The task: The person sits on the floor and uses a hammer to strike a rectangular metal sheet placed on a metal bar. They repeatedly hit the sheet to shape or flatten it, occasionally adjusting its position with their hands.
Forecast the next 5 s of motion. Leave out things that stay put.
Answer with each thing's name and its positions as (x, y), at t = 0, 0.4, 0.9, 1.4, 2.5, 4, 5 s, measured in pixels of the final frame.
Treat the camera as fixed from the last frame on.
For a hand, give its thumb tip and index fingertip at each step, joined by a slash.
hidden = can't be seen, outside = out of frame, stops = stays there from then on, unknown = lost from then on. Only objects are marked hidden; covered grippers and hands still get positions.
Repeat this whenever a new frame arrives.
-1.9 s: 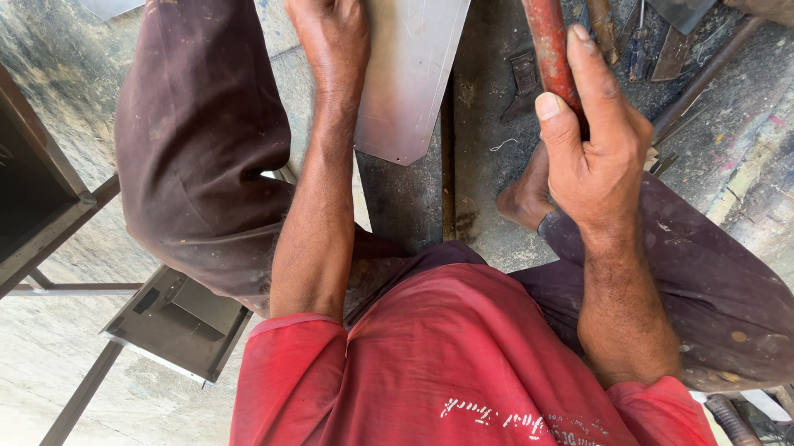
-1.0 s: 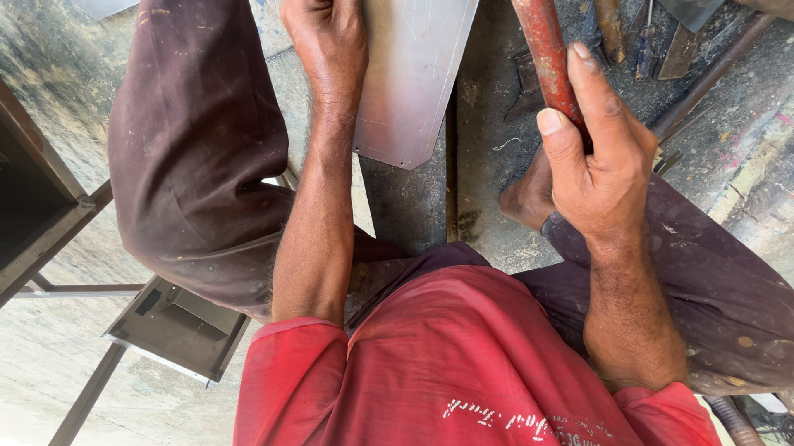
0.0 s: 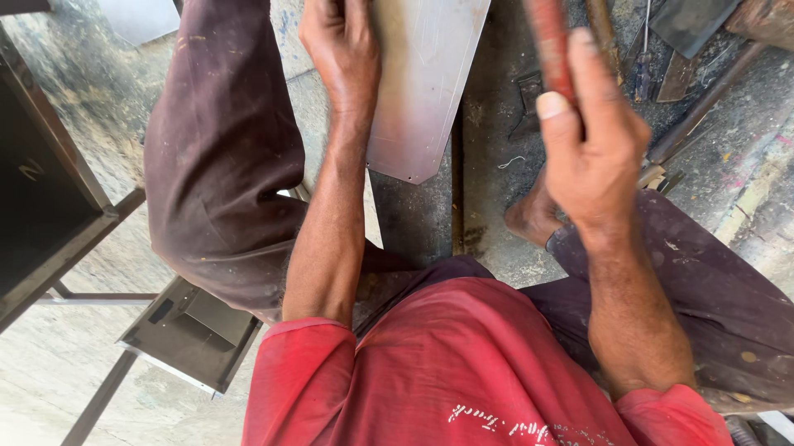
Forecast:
notched metal sheet with corner holes: (419, 59) (414, 55) (414, 55) (415, 60) (387, 48) (396, 63) (396, 63)
red-handled ball-peen hammer: (550, 37) (575, 30) (561, 34) (443, 6) (553, 56) (453, 8) (577, 52)
left hand: outside/(355, 6) outside/(352, 4) outside outside outside outside (371, 4)/outside
right hand: (552, 96)/(576, 42) (573, 92)/(606, 44) (559, 98)/(595, 49) (487, 76)/(499, 19) (552, 123)/(574, 84) (489, 71)/(498, 9) (577, 124)/(606, 80)

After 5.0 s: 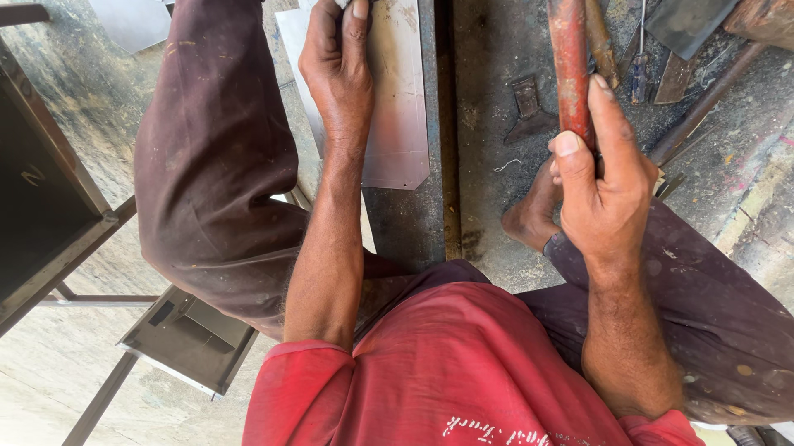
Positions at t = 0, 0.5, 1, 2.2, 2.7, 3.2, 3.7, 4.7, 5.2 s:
notched metal sheet with corner holes: (382, 72) (382, 72) (382, 72) (382, 72) (382, 72) (382, 72) (367, 60) (378, 103) (376, 102)
red-handled ball-peen hammer: (569, 59) (427, 66) (619, 54) (533, 51) (546, 69) (563, 81) stops
small metal punch: (342, 4) hidden hidden (374, 6) (500, 138) (527, 161) hidden hidden hidden
left hand: (360, 13)/(362, 4) (362, 21)/(360, 6) outside (400, 30)/(400, 13) (513, 139)/(504, 137) (527, 181)/(517, 147) (280, 59)/(308, 66) (366, 160)/(295, 124) (410, 189)/(387, 154)
right hand: (566, 135)/(595, 90) (473, 140)/(477, 91) (602, 129)/(634, 86) (530, 121)/(551, 81) (558, 114)/(549, 69) (523, 116)/(514, 107) (552, 124)/(569, 97) (614, 245)/(631, 208) (641, 256)/(656, 220)

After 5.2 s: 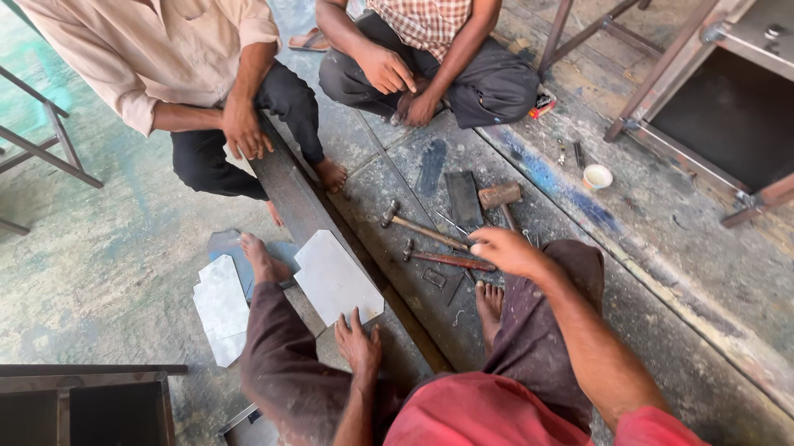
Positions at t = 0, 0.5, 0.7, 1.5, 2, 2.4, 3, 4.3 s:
notched metal sheet with corner holes: (336, 279) (334, 271) (333, 266) (329, 264) (328, 263) (330, 265) (332, 269) (329, 262)
wooden mallet: (505, 211) (505, 211) (505, 211) (505, 211) (505, 211) (505, 211) (499, 209) (434, 351)
left hand: (378, 324)/(352, 303) (377, 302)/(358, 284) (375, 296)/(358, 279) (370, 297)/(352, 278) (365, 291)/(352, 279) (367, 297)/(354, 287) (368, 300)/(356, 290) (372, 303)/(356, 283)
right hand: (472, 251)/(468, 240) (449, 316)/(444, 303) (453, 317)/(449, 304) (449, 319)/(445, 306) (463, 285)/(469, 277) (491, 241)/(514, 229) (492, 241)/(502, 237) (481, 384)/(476, 369)

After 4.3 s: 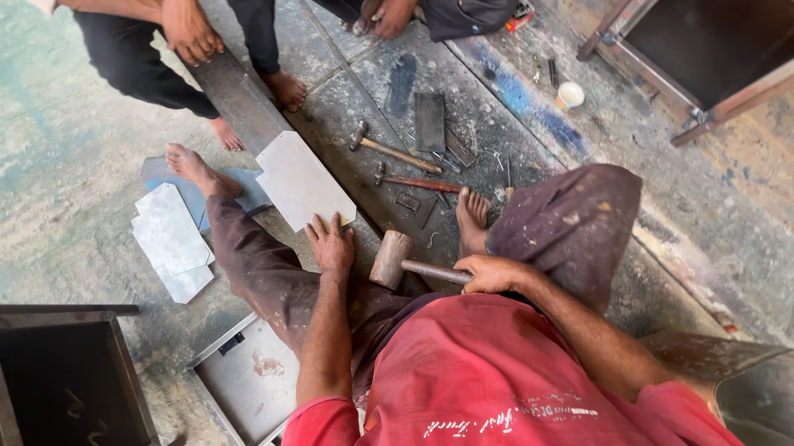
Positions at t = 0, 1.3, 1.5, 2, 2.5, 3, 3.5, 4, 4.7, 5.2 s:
wooden mallet: (419, 268) (432, 269) (436, 234) (422, 211) (424, 207) (423, 207) (411, 206) (405, 208) (430, 168) (395, 199)
left hand: (354, 225)/(335, 205) (351, 232)/(323, 189) (356, 236)/(329, 191) (355, 232)/(328, 188) (355, 231)/(328, 187) (354, 231)/(328, 186) (353, 231)/(327, 187) (352, 230)/(326, 189) (350, 223)/(328, 180) (348, 219)/(327, 178)
right hand: (468, 293)/(461, 281) (459, 280)/(462, 283) (455, 258)/(456, 256) (433, 234)/(431, 226) (433, 229)/(432, 224) (433, 231)/(432, 224) (420, 229)/(421, 225) (415, 231)/(415, 228) (404, 196)/(409, 187) (410, 218)/(415, 212)

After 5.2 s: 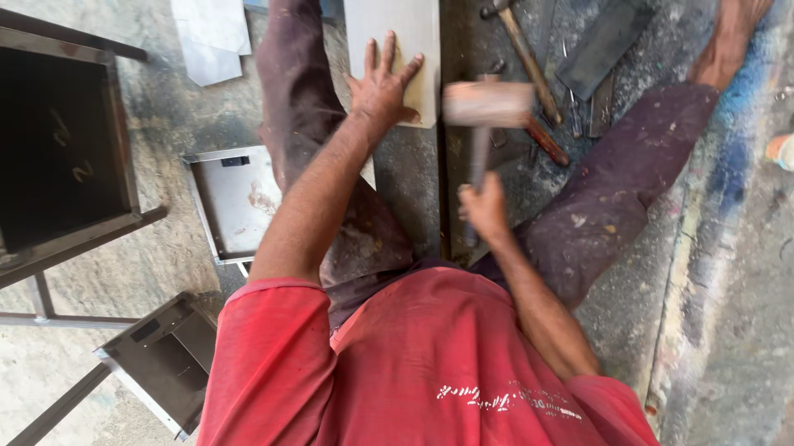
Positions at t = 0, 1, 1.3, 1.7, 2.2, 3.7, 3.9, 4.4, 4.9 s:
notched metal sheet with corner holes: (392, 47) (394, 37) (396, 33) (394, 26) stops
wooden mallet: (481, 136) (481, 152) (475, 159) (502, 115) outside (515, 5) outside outside outside
left hand: (415, 126)/(423, 56) (418, 123)/(425, 53) (424, 112)/(424, 55) (422, 107)/(431, 22) stops
right hand: (481, 181)/(491, 177) (471, 202)/(478, 194) (465, 210)/(471, 203) (495, 165)/(507, 171) (495, 27)/(509, 32) (479, 67)/(491, 70) (487, 66)/(495, 66) (495, 58)/(506, 50) (509, 43)/(518, 38)

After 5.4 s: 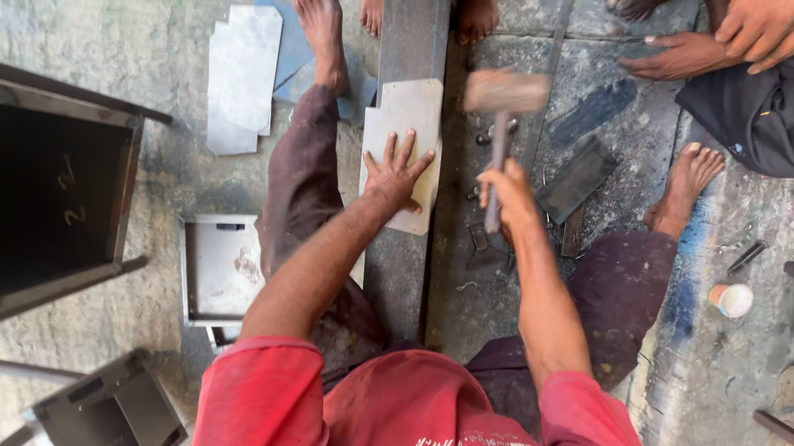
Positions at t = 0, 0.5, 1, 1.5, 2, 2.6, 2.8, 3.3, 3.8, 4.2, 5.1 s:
wooden mallet: (501, 124) (640, 188) (596, 208) (482, 164) (491, 134) (506, 219) (552, 243) (506, 235) (474, 194) (495, 179) (492, 137)
right hand: (475, 170)/(482, 165) (546, 214)/(563, 211) (513, 218)/(525, 215) (472, 201)/(479, 192) (470, 178)/(480, 174) (481, 261)/(491, 251) (502, 264)/(517, 259) (476, 274)/(485, 266) (471, 238)/(478, 231) (473, 222)/(481, 214) (462, 180)/(471, 173)

